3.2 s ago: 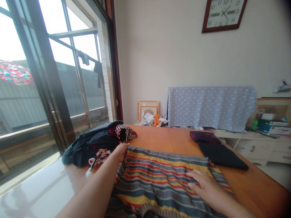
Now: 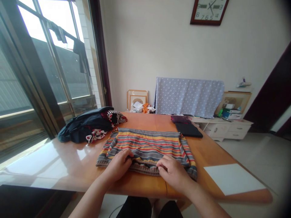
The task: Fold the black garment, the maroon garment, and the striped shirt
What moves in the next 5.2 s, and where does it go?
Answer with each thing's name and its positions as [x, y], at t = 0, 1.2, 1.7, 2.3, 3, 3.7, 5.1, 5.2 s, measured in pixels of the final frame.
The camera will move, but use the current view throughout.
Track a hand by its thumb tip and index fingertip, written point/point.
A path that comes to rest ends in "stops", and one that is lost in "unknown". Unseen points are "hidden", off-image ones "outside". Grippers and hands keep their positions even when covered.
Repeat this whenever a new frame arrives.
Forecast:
left hand: [130, 160]/[133, 158] [129, 161]/[130, 161] [129, 161]/[130, 161] [129, 160]/[131, 161] [123, 168]/[129, 162] [129, 147]/[128, 152] [112, 157]/[111, 156] [113, 151]/[113, 152]
right hand: [163, 167]/[159, 168] [157, 168]/[157, 173] [156, 163]/[158, 167] outside/[153, 211] [170, 171]/[164, 167] [167, 150]/[169, 158] [165, 166]/[163, 162] [164, 161]/[163, 158]

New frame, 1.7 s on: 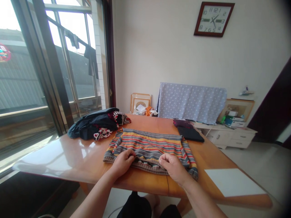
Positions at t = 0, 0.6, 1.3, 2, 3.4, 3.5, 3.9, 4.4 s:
left hand: [134, 157]/[135, 158] [134, 157]/[136, 158] [129, 163]/[135, 159] [135, 144]/[134, 149] [118, 153]/[118, 153] [120, 148]/[119, 149] [132, 141]/[131, 136] [133, 135]/[133, 133]
right hand: [160, 161]/[161, 165] [165, 208]/[157, 200] [173, 170]/[167, 165] [170, 150]/[171, 157] [167, 165]/[165, 162] [167, 160]/[165, 158] [160, 151]/[161, 145] [159, 155]/[161, 148]

